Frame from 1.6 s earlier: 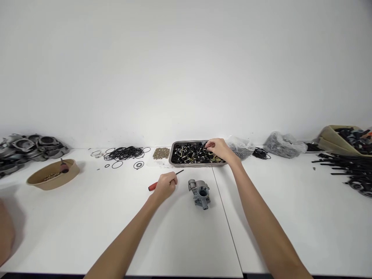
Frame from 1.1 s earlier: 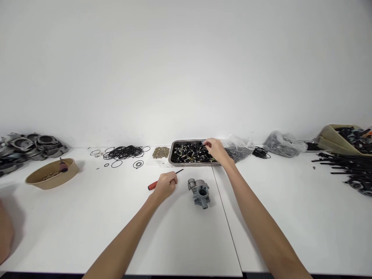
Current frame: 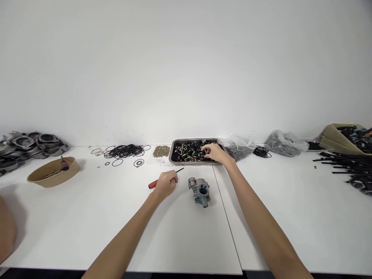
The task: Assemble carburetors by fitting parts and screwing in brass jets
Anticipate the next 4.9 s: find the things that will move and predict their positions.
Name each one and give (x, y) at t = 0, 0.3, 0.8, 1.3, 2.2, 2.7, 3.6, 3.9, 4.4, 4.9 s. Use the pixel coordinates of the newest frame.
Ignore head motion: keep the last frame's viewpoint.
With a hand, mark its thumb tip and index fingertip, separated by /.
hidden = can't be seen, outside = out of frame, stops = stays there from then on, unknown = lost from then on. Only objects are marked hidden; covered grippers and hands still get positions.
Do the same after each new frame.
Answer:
gray metal carburetor body: (200, 191) (200, 191) (200, 191) (200, 191) (200, 191) (200, 193) (194, 184) stops
metal shaft with black lever: hidden hidden hidden (204, 145) (176, 164) (176, 170) (183, 173) (183, 172) (190, 176) (187, 179)
left hand: (169, 180)/(175, 184) (169, 180)/(175, 183) (170, 180)/(175, 184) (171, 176)/(179, 178) (179, 168)/(175, 166) (180, 167)/(175, 165) (183, 169)/(179, 168) (184, 169)/(178, 169) (190, 176)/(191, 175) (187, 175)/(187, 177)
right hand: (206, 156)/(201, 152) (209, 157)/(200, 152) (208, 157)/(200, 152) (204, 147)/(200, 142) (180, 161)/(177, 159) (190, 177)/(186, 179) (195, 169)/(195, 167) (196, 168)/(197, 167) (202, 166)/(203, 166) (197, 168)/(199, 167)

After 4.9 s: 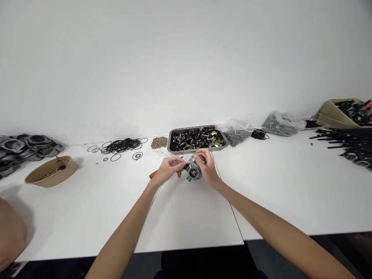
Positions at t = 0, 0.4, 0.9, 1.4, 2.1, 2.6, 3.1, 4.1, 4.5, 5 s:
red-handled screwdriver: (165, 167) (165, 167) (165, 167) (165, 167) (165, 167) (165, 167) (165, 167) (165, 167) (166, 167) (158, 150)
gray metal carburetor body: (194, 170) (193, 171) (192, 171) (192, 171) (192, 171) (192, 171) (193, 170) (195, 169) (200, 178) (199, 179)
metal shaft with black lever: (187, 167) (185, 169) (185, 170) (185, 169) (185, 168) (185, 168) (186, 169) (188, 166) (193, 178) (193, 181)
left hand: (186, 162)/(186, 165) (185, 166)/(185, 166) (184, 168)/(184, 167) (184, 168)/(185, 168) (183, 168)/(184, 167) (183, 168)/(184, 166) (184, 167)/(184, 165) (185, 168)/(187, 165) (172, 170)/(171, 159) (157, 153)/(159, 148)
right hand: (195, 155)/(197, 154) (193, 158)/(194, 156) (192, 159)/(194, 156) (193, 158)/(194, 156) (193, 157)/(194, 156) (193, 157)/(195, 156) (194, 156)/(195, 155) (196, 155)/(198, 154) (191, 164)/(189, 160) (195, 156)/(192, 159)

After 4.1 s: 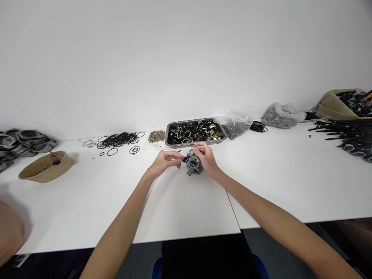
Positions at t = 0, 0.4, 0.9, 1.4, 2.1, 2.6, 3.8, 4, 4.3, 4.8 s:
red-handled screwdriver: (163, 161) (163, 161) (154, 143) (142, 137) (140, 144) stops
gray metal carburetor body: (193, 163) (198, 171) stops
metal shaft with black lever: (185, 160) (190, 171) (190, 174) stops
round brass valve plate: hidden hidden hidden hidden (215, 136) (209, 139) (204, 156) (204, 156) (204, 151) (200, 155)
left hand: (182, 161)/(184, 158) (170, 163)/(168, 153) (153, 147)/(155, 142) (143, 140)/(138, 138) (137, 139)/(136, 142) stops
right hand: (193, 148)/(196, 147) (189, 157)/(187, 153) (192, 149)/(189, 152) (222, 130)/(220, 131) (219, 132)/(218, 134) (207, 135)/(209, 137) (204, 156)/(204, 155) (204, 154)/(206, 154) (202, 151)/(204, 151) (200, 154)/(199, 154)

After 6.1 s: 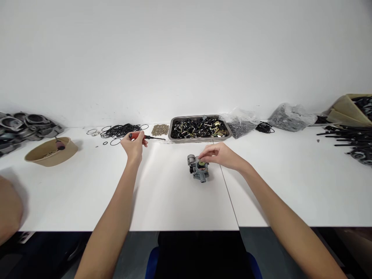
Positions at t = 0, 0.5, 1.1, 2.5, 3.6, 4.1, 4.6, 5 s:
red-handled screwdriver: (147, 137) (147, 137) (148, 138) (174, 142) stops
left hand: (144, 132)/(142, 134) (144, 132)/(143, 133) (145, 132)/(143, 134) (167, 135)/(166, 138) stops
right hand: (201, 160)/(198, 159) (199, 166)/(197, 165) (197, 166)/(194, 161) (199, 152)/(197, 148) (200, 152)/(200, 152) stops

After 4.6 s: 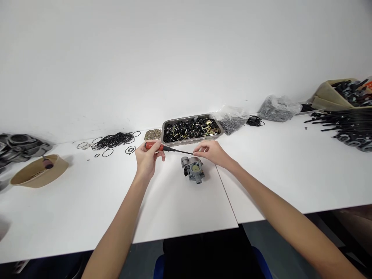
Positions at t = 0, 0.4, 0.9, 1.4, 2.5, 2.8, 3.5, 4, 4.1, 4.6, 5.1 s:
red-handled screwdriver: (167, 149) (167, 148) (167, 148) (167, 148) (156, 147) (157, 147) (157, 147) (155, 146) (156, 146) (152, 141) (167, 131)
left hand: (162, 141)/(159, 144) (160, 141)/(158, 144) (161, 141)/(158, 144) (161, 141)/(159, 144) (150, 141)/(146, 146) (150, 142)/(147, 146) (150, 142)/(147, 146) (147, 140)/(144, 145) (146, 139)/(144, 145) (144, 129)/(141, 136) (170, 115)/(162, 118)
right hand: (193, 153)/(194, 154) (194, 154)/(194, 154) (194, 155)/(195, 155) (192, 154)/(193, 155) (172, 205)/(183, 175) (174, 205)/(184, 176) (173, 205)/(184, 175) (201, 168)/(198, 143) (203, 179)/(189, 145) (197, 186)/(182, 156) (189, 183)/(179, 159)

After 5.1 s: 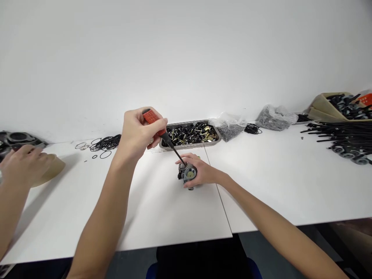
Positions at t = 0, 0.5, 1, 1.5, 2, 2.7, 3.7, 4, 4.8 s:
red-handled screwdriver: (165, 136) (165, 143) (177, 148) (180, 149) (184, 151) (184, 155) (187, 154) (188, 153) (185, 158)
left hand: (169, 121)/(161, 124) (168, 131)/(162, 129) (183, 140)/(175, 135) (187, 142)/(182, 144) (193, 149)/(189, 147) (195, 149)/(201, 137) (191, 151)/(198, 143) (192, 146)/(199, 139) (193, 154)/(198, 146)
right hand: (185, 188)/(176, 164) (185, 182)/(177, 176) (186, 181)/(178, 176) (186, 181)/(177, 175) (189, 183)/(178, 165) (191, 171)/(182, 159) stops

